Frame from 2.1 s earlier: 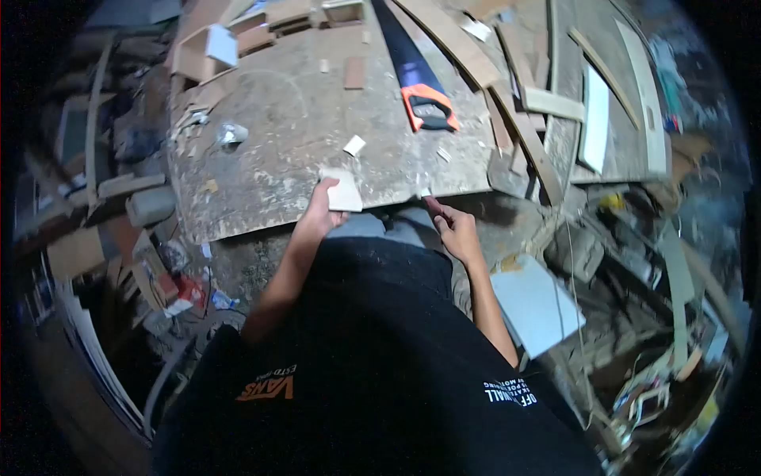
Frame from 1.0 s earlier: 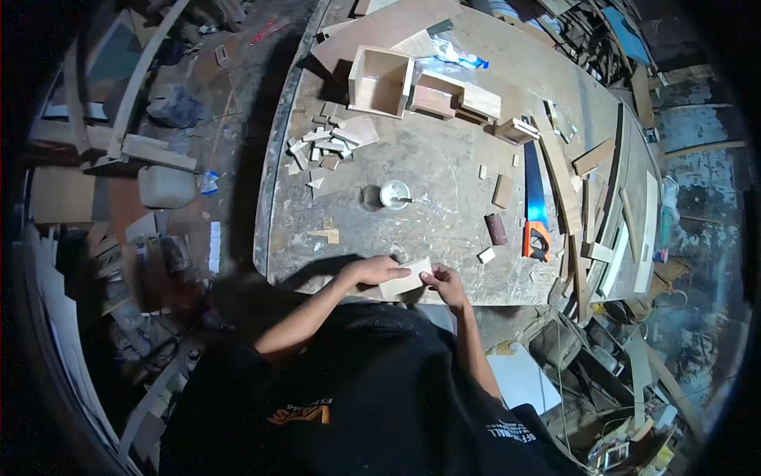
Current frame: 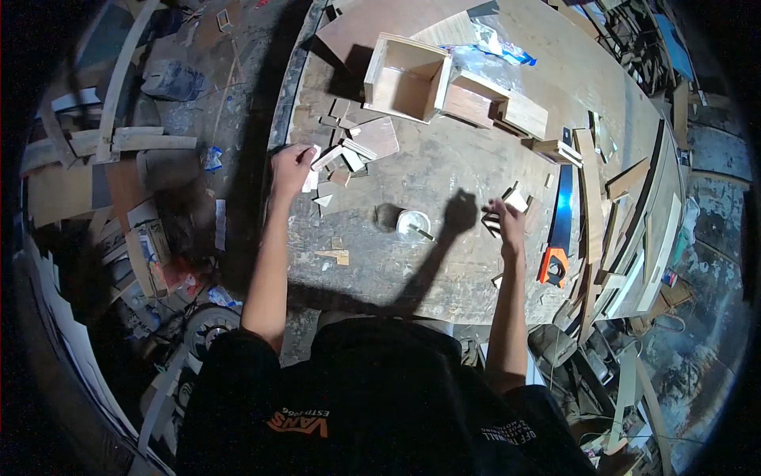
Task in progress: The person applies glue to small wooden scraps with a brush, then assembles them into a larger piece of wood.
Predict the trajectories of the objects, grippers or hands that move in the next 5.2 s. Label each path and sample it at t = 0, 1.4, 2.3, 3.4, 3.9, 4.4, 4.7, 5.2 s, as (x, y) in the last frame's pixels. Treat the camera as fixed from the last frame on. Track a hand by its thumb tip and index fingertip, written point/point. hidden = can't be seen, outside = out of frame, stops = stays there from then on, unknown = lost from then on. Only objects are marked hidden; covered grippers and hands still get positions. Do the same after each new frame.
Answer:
square brown plywood panel: (377, 138) (382, 139) (395, 294) (445, 286) stops
narrow pale wood strip: hidden hidden (482, 317) (510, 287) (461, 281) stops
left hand: (313, 152)/(310, 150) (370, 146)/(368, 122) (375, 305)/(377, 294) (439, 293)/(434, 285) (441, 296)/(435, 285) (440, 295)/(432, 283) (440, 295)/(433, 283) (445, 292)/(443, 276)
right hand: (497, 200)/(489, 203) (494, 305)/(494, 305) (486, 319)/(480, 321) (515, 287)/(511, 287) (465, 291)/(468, 278) (474, 288)/(475, 273) stops

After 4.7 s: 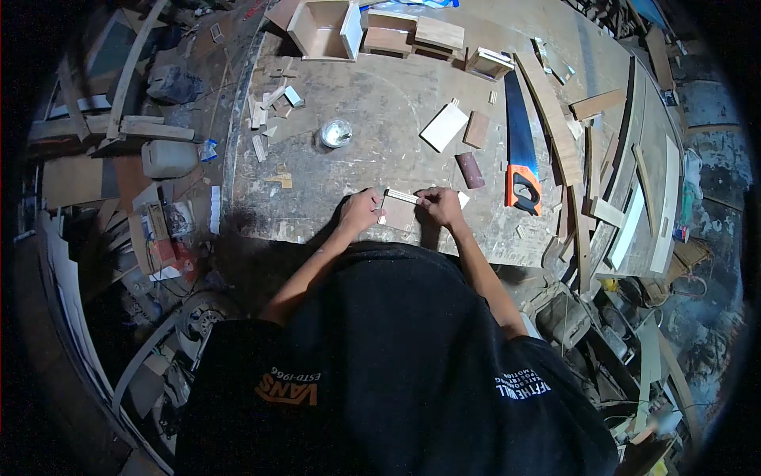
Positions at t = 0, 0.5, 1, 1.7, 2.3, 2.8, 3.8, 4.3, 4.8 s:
narrow pale wood strip: (403, 196) (402, 195) (403, 197) (402, 197) (387, 185) (307, 198) (328, 111) (329, 118) (335, 119)
wooden glue brush stick: (344, 137) (344, 137) (344, 137) (344, 137) (344, 137) (347, 131) (354, 131) (358, 138) (366, 141)
left hand: (383, 213)/(375, 202) (386, 206)/(381, 189) (391, 200)/(394, 189) (391, 200)/(391, 191) (385, 201)/(386, 194) (300, 213)/(303, 208) (338, 124)/(330, 124) (339, 131)/(332, 128) (341, 133)/(335, 129)
right hand: (420, 201)/(420, 194) (419, 200)/(418, 193) (421, 202)/(419, 196) (419, 202)/(418, 196) (398, 177)/(405, 166) (349, 133)/(349, 125) (352, 126)/(357, 126) (358, 135)/(363, 139) (374, 133)/(376, 150)

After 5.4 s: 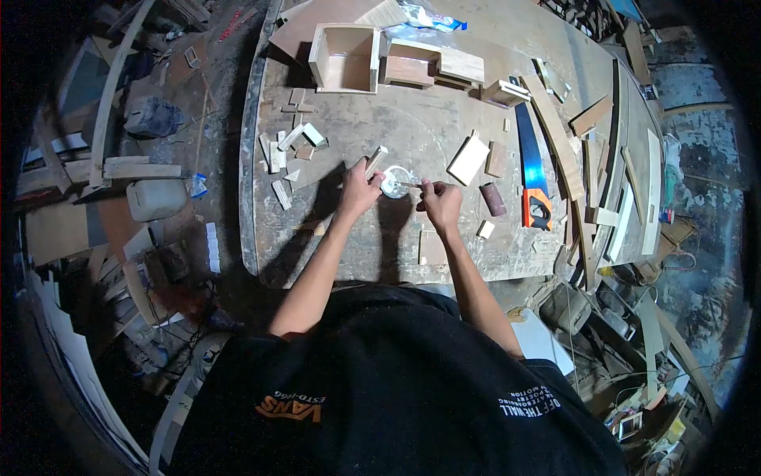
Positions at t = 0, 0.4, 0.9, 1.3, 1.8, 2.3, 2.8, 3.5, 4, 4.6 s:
narrow pale wood strip: (376, 162) (367, 159) (373, 199) (430, 249) (523, 280) (534, 280) (541, 278) (548, 270) (543, 271) (544, 265)
wooden glue brush stick: (409, 184) (421, 185) (455, 201) (487, 244) (554, 256) (573, 262) (578, 255) (592, 255) stops
left hand: (383, 176)/(374, 171) (378, 166)/(364, 170) (364, 206)/(378, 206) (435, 264)/(436, 246) (529, 290)/(526, 274) (540, 289)/(533, 277) (549, 287)/(544, 268) (559, 279)/(553, 266) (548, 287)/(543, 273) (552, 276)/(545, 262)
right hand: (425, 180)/(424, 194) (444, 182)/(439, 194) (487, 225)/(475, 215) (528, 265)/(505, 266) (588, 279)/(582, 278) (592, 291)/(603, 285) (605, 283)/(613, 277) (624, 280)/(629, 273) (622, 284)/(625, 277) (614, 282)/(618, 277)

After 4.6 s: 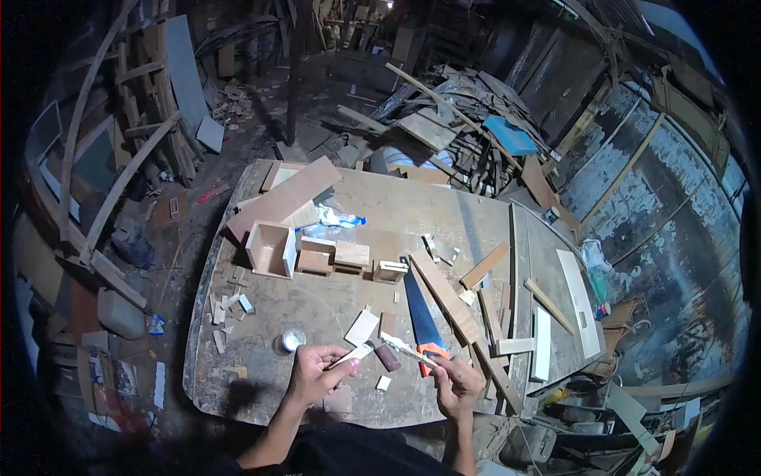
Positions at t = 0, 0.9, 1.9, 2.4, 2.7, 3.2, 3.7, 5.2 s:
narrow pale wood strip: (350, 357) (346, 366) (339, 367) (343, 370) (344, 372) (352, 375) (351, 348) (353, 346)
wooden glue brush stick: (410, 351) (401, 359) (393, 356) (391, 357) (403, 352) (416, 354) (398, 368) (397, 366)
left hand: (354, 362)/(355, 358) (351, 374)/(351, 364) (346, 373)/(347, 362) (346, 377)/(346, 367) (343, 377)/(346, 371) (351, 379)/(354, 376) (345, 354)/(351, 349) (341, 352)/(349, 348)
right hand: (435, 367)/(435, 360) (432, 369)/(429, 362) (427, 363)/(423, 359) (421, 363)/(418, 357) (437, 361)/(433, 355) (446, 366)/(443, 360) (428, 378)/(419, 380) (430, 369)/(424, 365)

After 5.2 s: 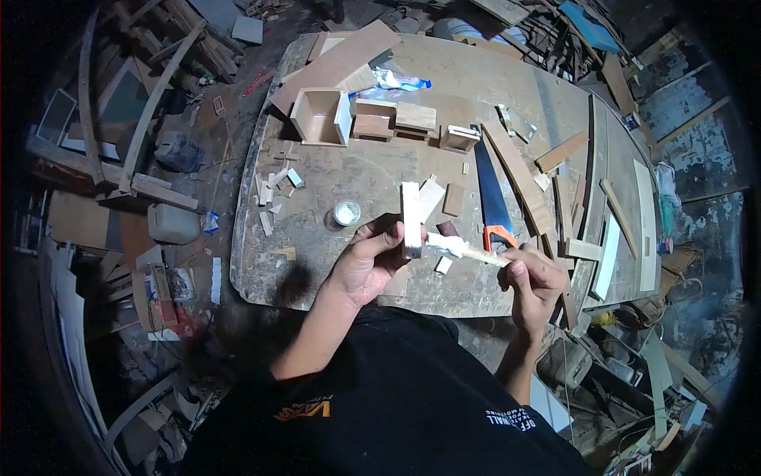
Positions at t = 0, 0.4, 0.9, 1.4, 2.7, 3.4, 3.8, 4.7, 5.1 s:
narrow pale wood strip: (411, 219) (406, 216) (400, 218) (397, 216) (389, 209) (388, 210) (388, 212) (272, 236) (293, 234)
wooden glue brush stick: (467, 251) (459, 260) (455, 260) (457, 251) (454, 244) (448, 241) (445, 250) (352, 210) (351, 216)
left hand: (395, 226)/(406, 222) (392, 226)/(405, 220) (387, 229)/(399, 212) (385, 234)/(395, 213) (383, 227)/(387, 209) (380, 227)/(390, 208) (379, 230)/(386, 207) (267, 242)/(264, 235) (289, 242)/(285, 231)
right hand: (509, 262)/(501, 255) (504, 263)/(498, 257) (505, 261)/(495, 257) (505, 256)/(501, 249) (502, 254)/(497, 247) (499, 248)/(494, 244) (496, 255)/(490, 250) (368, 214)/(372, 213) (361, 217)/(370, 212)

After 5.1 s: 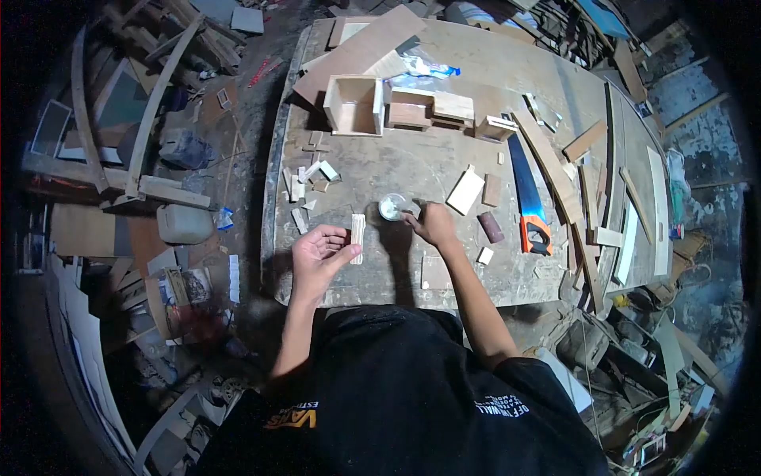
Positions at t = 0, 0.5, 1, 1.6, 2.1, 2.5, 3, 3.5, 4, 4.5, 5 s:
narrow pale wood strip: (358, 238) (473, 238) (440, 260) (441, 265) (435, 259) stops
left hand: (358, 249)/(350, 235) (474, 244)/(477, 234) (438, 265)/(439, 255) (434, 272)/(427, 257) (423, 272)/(415, 265) (424, 272)/(416, 264) (427, 269)/(415, 261) (428, 257)/(423, 256) (429, 258)/(425, 256) (420, 256)/(419, 256) (426, 261)/(422, 258)
right hand: (412, 212)/(419, 206) (507, 288)/(505, 289) (474, 270)/(476, 258) (459, 272)/(458, 264) (450, 266)/(449, 258) (447, 264)/(447, 258) (458, 260)/(461, 251) (451, 262)/(453, 261) stops

